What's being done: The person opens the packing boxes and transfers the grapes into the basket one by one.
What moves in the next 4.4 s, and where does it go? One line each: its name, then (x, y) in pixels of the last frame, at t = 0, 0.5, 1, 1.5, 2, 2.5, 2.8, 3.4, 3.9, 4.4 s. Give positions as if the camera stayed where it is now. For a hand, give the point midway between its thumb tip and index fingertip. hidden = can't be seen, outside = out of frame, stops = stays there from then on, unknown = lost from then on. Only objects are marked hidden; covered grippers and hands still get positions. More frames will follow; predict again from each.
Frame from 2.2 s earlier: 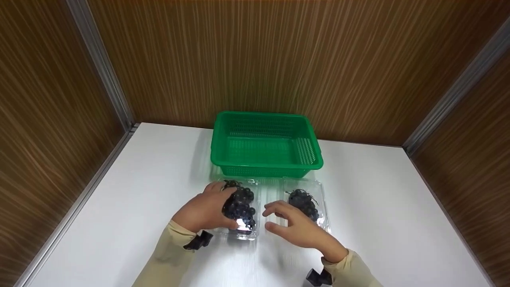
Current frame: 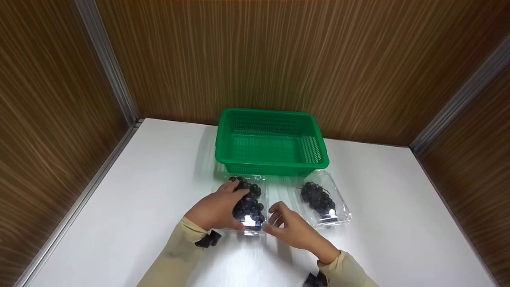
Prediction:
left hand: (251, 207) (251, 206) (252, 207) (254, 210) (254, 210) (253, 210) (254, 210) (254, 210) (255, 212) (261, 212)
right hand: (270, 219) (268, 217) (266, 221) (268, 226) (268, 229) (268, 229) (269, 229) (270, 230) (274, 231) (278, 230)

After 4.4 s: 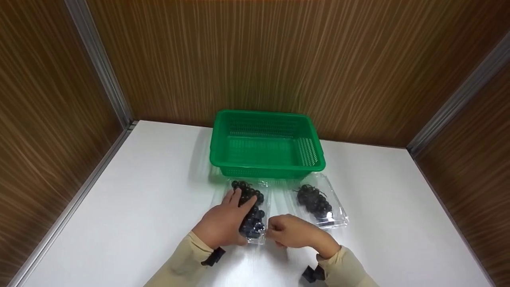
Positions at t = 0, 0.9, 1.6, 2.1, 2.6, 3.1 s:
left hand: (256, 216) (261, 219) (261, 218) (269, 219) (268, 214) (268, 214)

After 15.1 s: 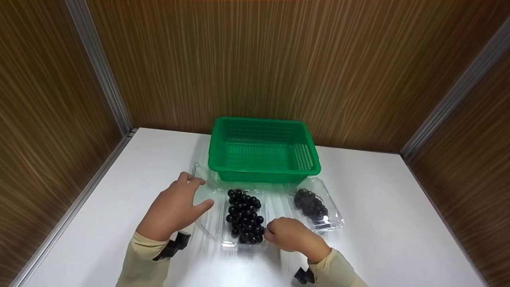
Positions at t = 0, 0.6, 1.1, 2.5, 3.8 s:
left hand: (213, 191) (206, 192) (204, 193) (198, 194) (229, 211)

